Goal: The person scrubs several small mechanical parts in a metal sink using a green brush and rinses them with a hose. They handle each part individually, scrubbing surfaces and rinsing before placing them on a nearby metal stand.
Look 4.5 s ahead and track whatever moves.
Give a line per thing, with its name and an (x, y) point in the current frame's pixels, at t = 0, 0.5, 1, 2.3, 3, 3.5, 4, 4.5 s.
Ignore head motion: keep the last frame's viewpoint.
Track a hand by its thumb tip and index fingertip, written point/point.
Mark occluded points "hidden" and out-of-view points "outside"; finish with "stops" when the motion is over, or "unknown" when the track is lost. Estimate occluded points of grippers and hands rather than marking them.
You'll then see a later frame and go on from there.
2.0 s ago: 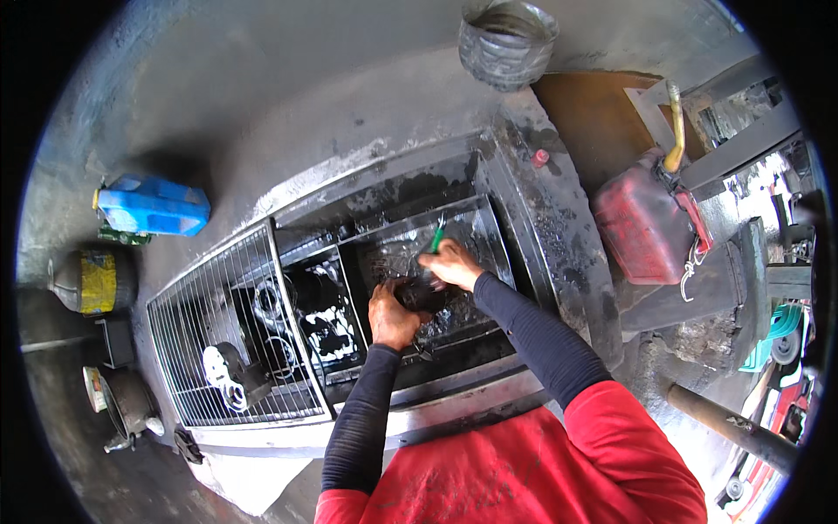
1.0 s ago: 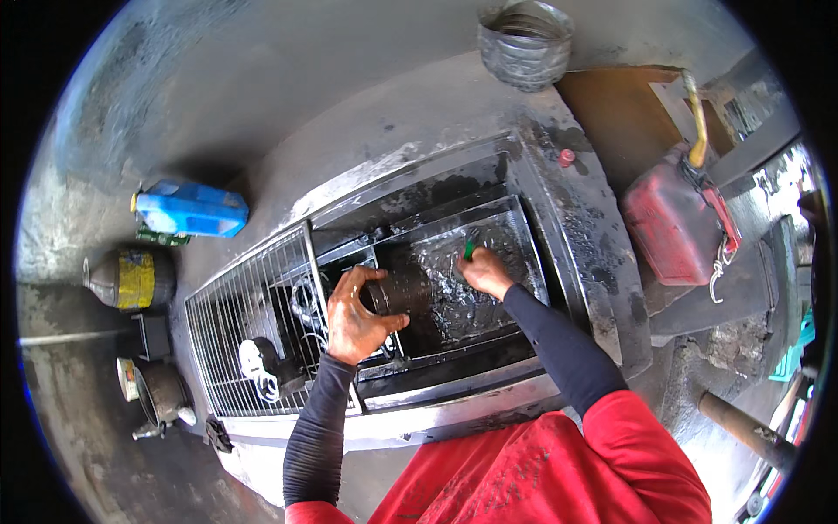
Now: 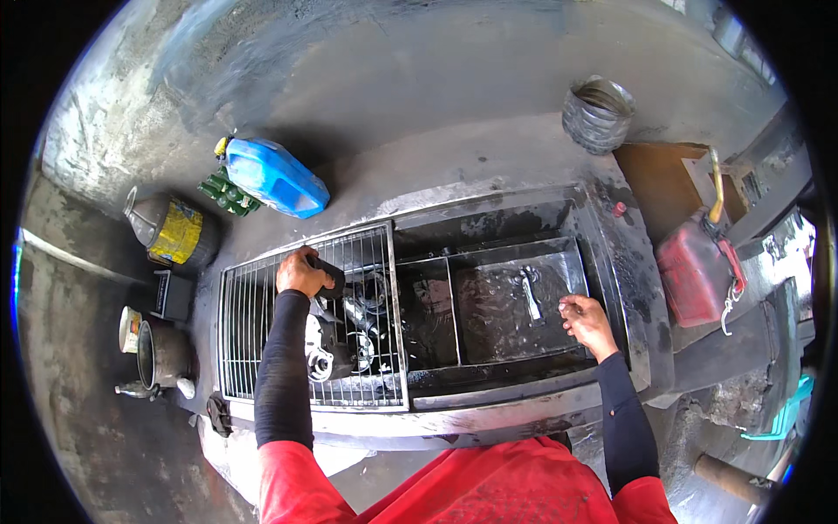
green-handled brush: (530, 295) (530, 295) (530, 295) (530, 295) (530, 295) (530, 295) (530, 295) (552, 270)
steel and copper motor armature: hidden hidden hidden (753, 222) (780, 270) (753, 277) (507, 304) (498, 294)
left hand: (329, 285)/(313, 257) (311, 239)/(289, 214) (669, 149)/(661, 129) (747, 188)/(742, 174) (676, 165)/(662, 146) (748, 276)/(732, 263) (516, 284)/(495, 277) (515, 310)/(495, 283)
right hand: (562, 309)/(560, 305) (664, 336)/(668, 316) (704, 453)/(701, 452) (749, 227)/(749, 227) (783, 282)/(778, 285) (763, 301)/(755, 301) (538, 301)/(543, 310) (534, 284)/(546, 285)

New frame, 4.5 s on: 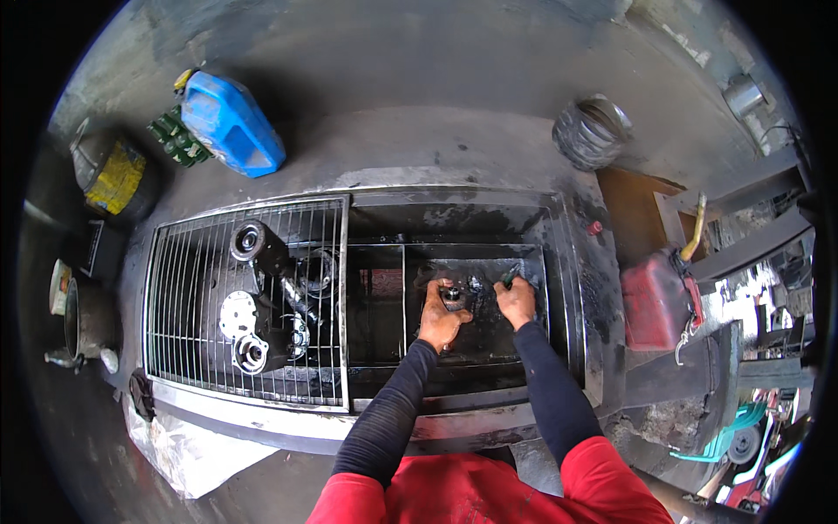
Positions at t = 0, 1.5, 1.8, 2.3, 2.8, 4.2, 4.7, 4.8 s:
green-handled brush: (508, 278) (501, 293) (502, 288) (498, 285) (508, 283) (497, 306) (510, 282) (495, 274)
steel and copper motor armature: (452, 296) (460, 301) (464, 289) (448, 305) (470, 319) (466, 309) (454, 306) (458, 309)
left hand: (468, 316)/(450, 285) (468, 320)/(464, 284) (489, 297)/(472, 284) (463, 317)/(444, 291) (476, 347)/(477, 322) (484, 329)/(478, 300) (470, 331)/(467, 304) (474, 335)/(471, 309)
right hand: (487, 290)/(499, 292) (485, 286)/(480, 295) (485, 283)/(479, 285) (474, 292)/(474, 299) (483, 290)/(484, 300) (489, 311)/(478, 302) (491, 283)/(486, 289) (475, 286)/(475, 293)

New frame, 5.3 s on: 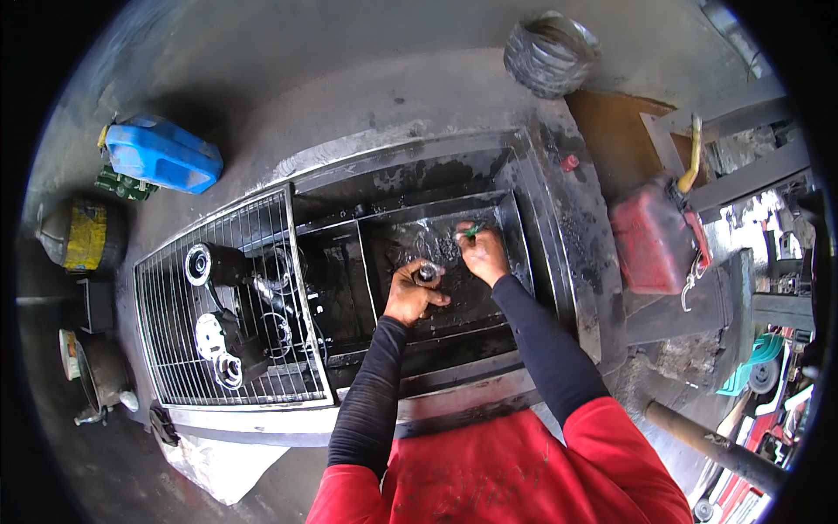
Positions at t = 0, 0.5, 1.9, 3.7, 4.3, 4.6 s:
green-handled brush: (470, 233) (461, 236) hidden (464, 257) (468, 245) (447, 248)
left hand: (445, 301)/(440, 274) (445, 285)/(437, 257) (444, 294)/(436, 261) (392, 263)/(396, 259) (410, 277)/(405, 271) (405, 275)/(400, 275)
right hand: (456, 243)/(458, 234) (436, 243)/(437, 245) (458, 246)/(463, 247) (426, 269)/(426, 272) (457, 247)/(462, 236) (433, 256)/(432, 254)

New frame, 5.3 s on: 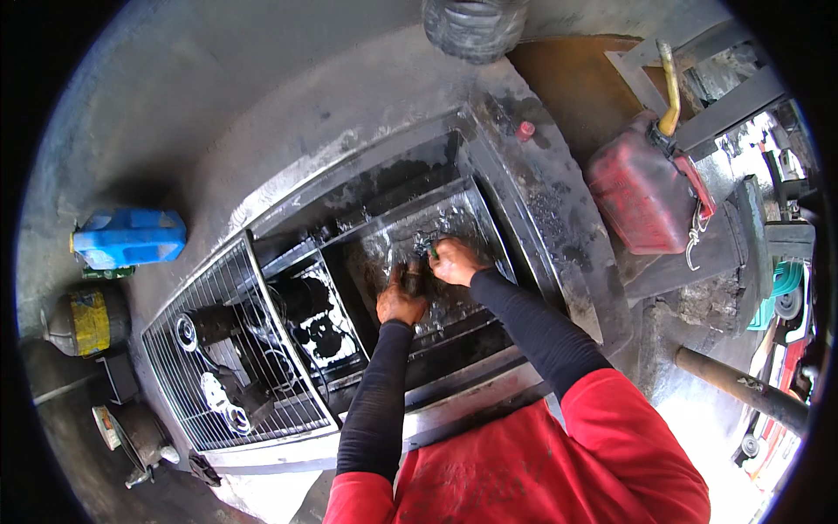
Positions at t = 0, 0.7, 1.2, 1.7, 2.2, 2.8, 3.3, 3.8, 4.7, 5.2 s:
green-handled brush: (433, 252) (427, 232) (436, 233) (439, 255) (424, 226) (429, 224) (433, 223) (424, 244) (430, 244) (428, 262)
steel and copper motor armature: (412, 280) (409, 292) (404, 282) (405, 281) (405, 292) (397, 297) (398, 284) (391, 322) (366, 357) (278, 356)
left hand: (422, 300)/(399, 270) (423, 302)/(415, 286) (423, 291)/(406, 266) (421, 302)/(401, 261) (411, 309)/(404, 273) (407, 310)/(397, 276) (417, 305)/(405, 272) (409, 312)/(401, 284) (342, 328)/(370, 303) (302, 362)/(247, 340)
right hand: (425, 253)/(425, 246) (420, 242)/(419, 237) (416, 239)/(415, 244) (434, 263)/(433, 254) (414, 249)/(431, 248) (424, 257)/(430, 252) (405, 245)/(416, 259) (414, 265)/(408, 258) (420, 246)/(437, 253) (447, 268)/(452, 256)

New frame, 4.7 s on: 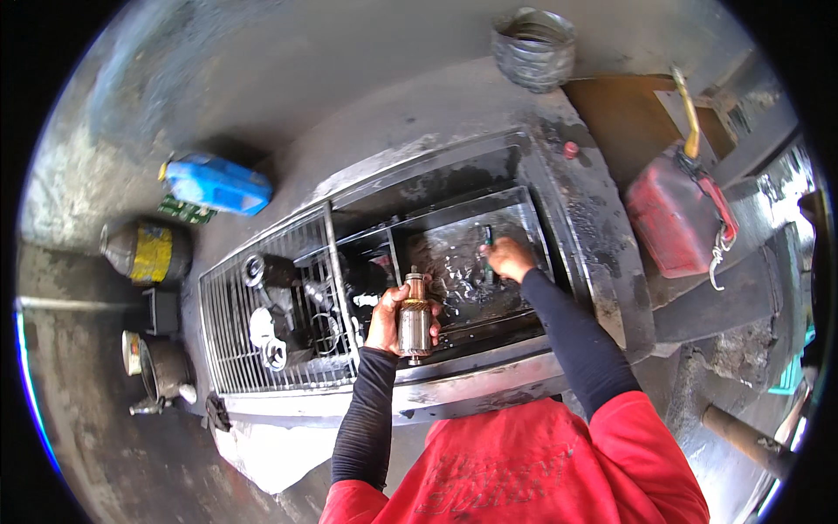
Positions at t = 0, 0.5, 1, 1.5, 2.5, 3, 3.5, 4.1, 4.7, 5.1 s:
steel and copper motor armature: (415, 322) (328, 320) hidden hidden hidden hidden hidden hidden hidden hidden
round silver flanged housing: hidden hidden hidden hidden (762, 156) (762, 156) (748, 150) (763, 191) (756, 219) (725, 240)
left hand: (401, 290)/(428, 278) (354, 326)/(309, 295) (361, 269)/(327, 250) (604, 196)/(586, 163) (755, 203)/(758, 194) (766, 182)/(757, 165) (749, 150)/(736, 146) (758, 188)/(756, 190) (749, 229)/(745, 221) (712, 254)/(718, 246)
right hand: (479, 248)/(493, 259) (499, 259)/(505, 253) (687, 368)/(693, 350) outside (812, 329)/(814, 327) unknown

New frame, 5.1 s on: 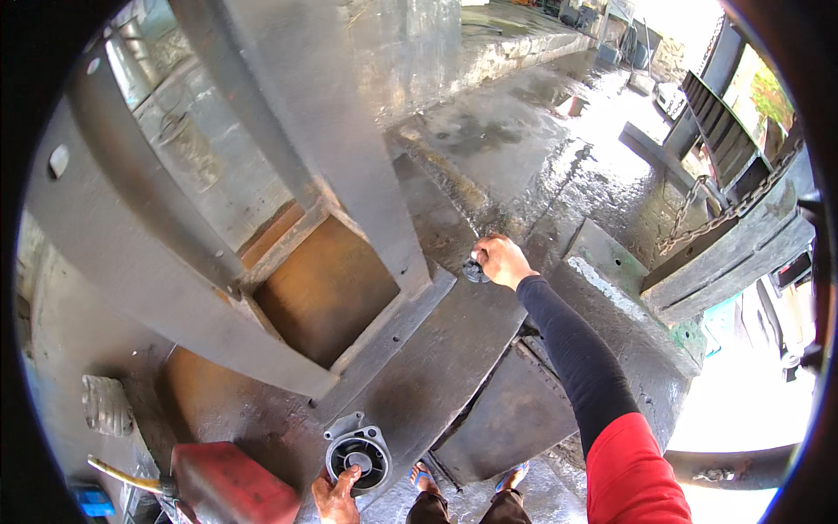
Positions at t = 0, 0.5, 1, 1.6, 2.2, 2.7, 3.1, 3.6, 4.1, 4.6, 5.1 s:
green-handled brush: hidden hidden hidden outside outside outside (200, 519) (202, 509) (181, 518) (199, 518) (205, 522)
round silver flanged housing: (357, 460) (322, 495) outside hidden outside outside stops
small metal end cap: (479, 261) (476, 289) hidden hidden outside (174, 513) outside outside outside outside outside
black round brush-holder plate: (475, 271) (469, 299) outside outside stops
left hand: (343, 488)/(354, 470) (322, 505)/(318, 487) outside outside outside outside outside/(189, 523) outside/(188, 520) outside outside outside/(190, 522)
right hand: (477, 258)/(479, 250) (469, 295)/(473, 273) outside/(272, 516) outside (195, 523)/(192, 517) (177, 509)/(174, 499) outside (205, 515)/(212, 515) (179, 513)/(184, 515) (196, 513)/(201, 512) (203, 521)/(204, 517)

